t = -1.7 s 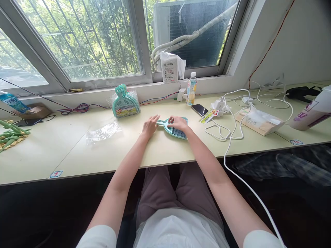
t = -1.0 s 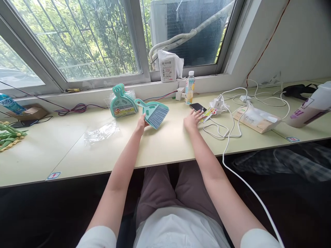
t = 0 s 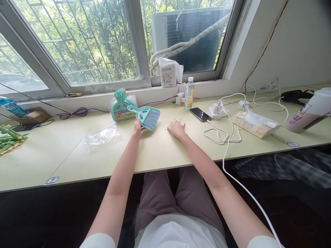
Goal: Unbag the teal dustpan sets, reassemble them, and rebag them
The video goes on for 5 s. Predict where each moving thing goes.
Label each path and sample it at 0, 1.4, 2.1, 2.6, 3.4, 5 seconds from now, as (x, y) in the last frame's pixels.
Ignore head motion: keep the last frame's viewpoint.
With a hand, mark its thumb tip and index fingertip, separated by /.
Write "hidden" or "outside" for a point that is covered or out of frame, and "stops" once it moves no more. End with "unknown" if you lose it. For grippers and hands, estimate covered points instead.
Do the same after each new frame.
teal dustpan and brush set: (147, 116) (156, 121) (160, 120) (158, 121) (157, 116) (161, 117)
colorful paper label card: (171, 127) (164, 127) (164, 122) (163, 125) (162, 120) (166, 119)
left hand: (137, 116)/(142, 118) (153, 119)/(153, 119) (154, 117)/(156, 119) (153, 117)/(156, 119) (156, 120)/(154, 117) (139, 122)/(137, 120)
right hand: (170, 126)/(169, 123) (167, 119)/(169, 120) (169, 117)/(172, 118) (164, 120)/(167, 122) (170, 115)/(174, 113) (166, 121)/(167, 119)

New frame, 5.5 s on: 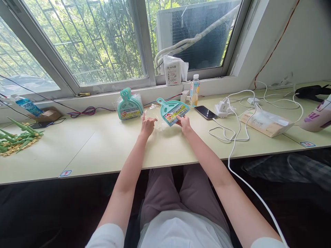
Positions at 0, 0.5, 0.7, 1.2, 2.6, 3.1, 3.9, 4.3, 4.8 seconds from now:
teal dustpan and brush set: (172, 111) (167, 118) (162, 122) (161, 119) (165, 112) (163, 111) (166, 110) stops
colorful paper label card: (176, 114) (171, 119) (167, 122) (166, 120) (170, 115) (167, 114) (170, 114) (170, 113) (172, 112)
clear plastic bag: (153, 115) (146, 121) (142, 121) (139, 116) (153, 108) (151, 104) (160, 105) (162, 104) (163, 103)
left hand: (155, 125)/(159, 123) (148, 126)/(149, 125) (144, 124)/(145, 124) (133, 120)/(134, 119) (158, 117)/(160, 115) (156, 116)/(161, 115) (165, 119)/(161, 110) (166, 118)/(155, 108) (164, 116)/(157, 105)
right hand: (177, 116)/(177, 115) (172, 121)/(173, 119) (169, 123)/(169, 121) (168, 122)/(168, 120) (170, 117)/(171, 116) (167, 117)/(169, 115) (170, 116)/(171, 114) (171, 116)/(173, 114) (171, 114)/(173, 112)

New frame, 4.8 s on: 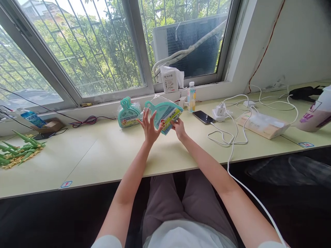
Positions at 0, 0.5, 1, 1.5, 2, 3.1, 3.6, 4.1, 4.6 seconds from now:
teal dustpan and brush set: (165, 115) (162, 121) (161, 124) (162, 122) (163, 124) (160, 125) (164, 118) (168, 116) (166, 116)
colorful paper label card: (170, 118) (165, 123) (165, 126) (168, 123) (168, 125) (164, 126) (167, 120) (173, 119) (170, 120)
clear plastic bag: (161, 110) (155, 117) (155, 121) (156, 120) (157, 121) (153, 125) (161, 115) (165, 114) (164, 114)
left hand: (162, 123)/(155, 113) (157, 124)/(160, 119) (158, 127)/(161, 119) (162, 127)/(164, 119) (161, 130)/(164, 126) (162, 128)/(163, 118) (153, 121)/(138, 117) (167, 124)/(169, 122) (164, 124)/(167, 121)
right hand: (170, 120)/(171, 119) (165, 124)/(166, 121) (165, 126)/(166, 123) (167, 127)/(168, 123) (167, 127)/(168, 125) (164, 127)/(165, 124) (168, 121)/(170, 121) stops

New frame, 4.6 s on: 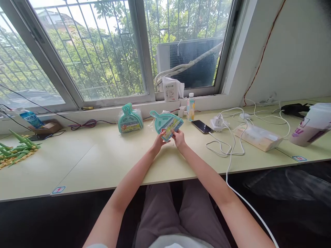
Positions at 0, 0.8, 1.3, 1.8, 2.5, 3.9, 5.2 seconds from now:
teal dustpan and brush set: (167, 124) (164, 124) (162, 128) (161, 130) (159, 132) (166, 128) (127, 124)
colorful paper label card: (171, 127) (168, 128) (165, 130) (164, 133) (159, 135) (167, 132) (128, 128)
clear plastic bag: (164, 122) (163, 124) (162, 128) (161, 131) (159, 132) (166, 129) (128, 124)
left hand: (165, 131)/(167, 129) (163, 132)/(162, 130) (158, 134)/(158, 131) (157, 136)/(158, 134) (152, 135)/(154, 133) (158, 136)/(158, 133) (136, 138)/(133, 136)

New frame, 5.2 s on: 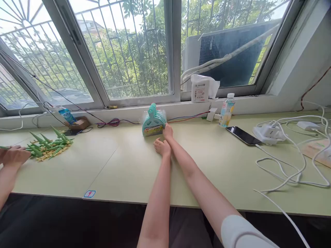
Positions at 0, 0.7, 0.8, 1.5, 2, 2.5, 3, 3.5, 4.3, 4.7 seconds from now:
left hand: (163, 142)/(160, 139) (165, 139)/(163, 137) (165, 138)/(163, 136) (193, 142)/(195, 142) (196, 144)/(194, 142) (196, 143)/(193, 142) (198, 145)/(193, 143) (199, 147)/(193, 145) (198, 146)/(193, 146) (198, 144)/(194, 143)
right hand: (167, 128)/(165, 126) (170, 129)/(171, 125) (177, 135)/(176, 132) (196, 141)/(195, 136) (198, 145)/(194, 139) (197, 145)/(193, 140) stops

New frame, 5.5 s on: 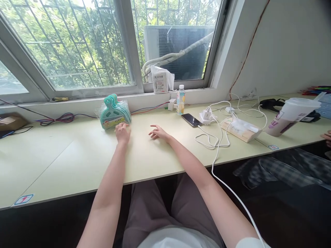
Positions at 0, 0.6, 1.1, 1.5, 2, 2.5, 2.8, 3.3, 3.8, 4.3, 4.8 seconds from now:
teal dustpan and brush set: (114, 116) (114, 116) (118, 119) (153, 116) (148, 118) (151, 120) (152, 122) (150, 125) (156, 122) (155, 124) (152, 125)
colorful paper label card: (114, 122) (114, 122) (123, 125) (157, 117) (152, 120) (156, 124) (155, 124) (155, 127) (160, 123) (160, 125) (158, 123)
clear plastic bag: (114, 116) (114, 116) (118, 119) (153, 116) (148, 118) (150, 120) (150, 121) (143, 122) (121, 128) (99, 134) (107, 137)
left hand: (132, 130)/(131, 128) (111, 128)/(98, 124) (117, 128)/(113, 127) (149, 125)/(149, 123) (147, 127)/(146, 123) (149, 130)/(151, 127) (145, 127)/(148, 126) (129, 126)/(130, 123) unknown
right hand: (151, 133)/(150, 127) (151, 133)/(148, 129) (151, 134)/(148, 131) (154, 124)/(153, 126) (157, 122)/(156, 124) (161, 120)/(160, 119) (158, 123)/(160, 119) (158, 126)/(158, 121) (164, 124)/(164, 120) (163, 125)/(163, 121) (160, 123)/(159, 122)

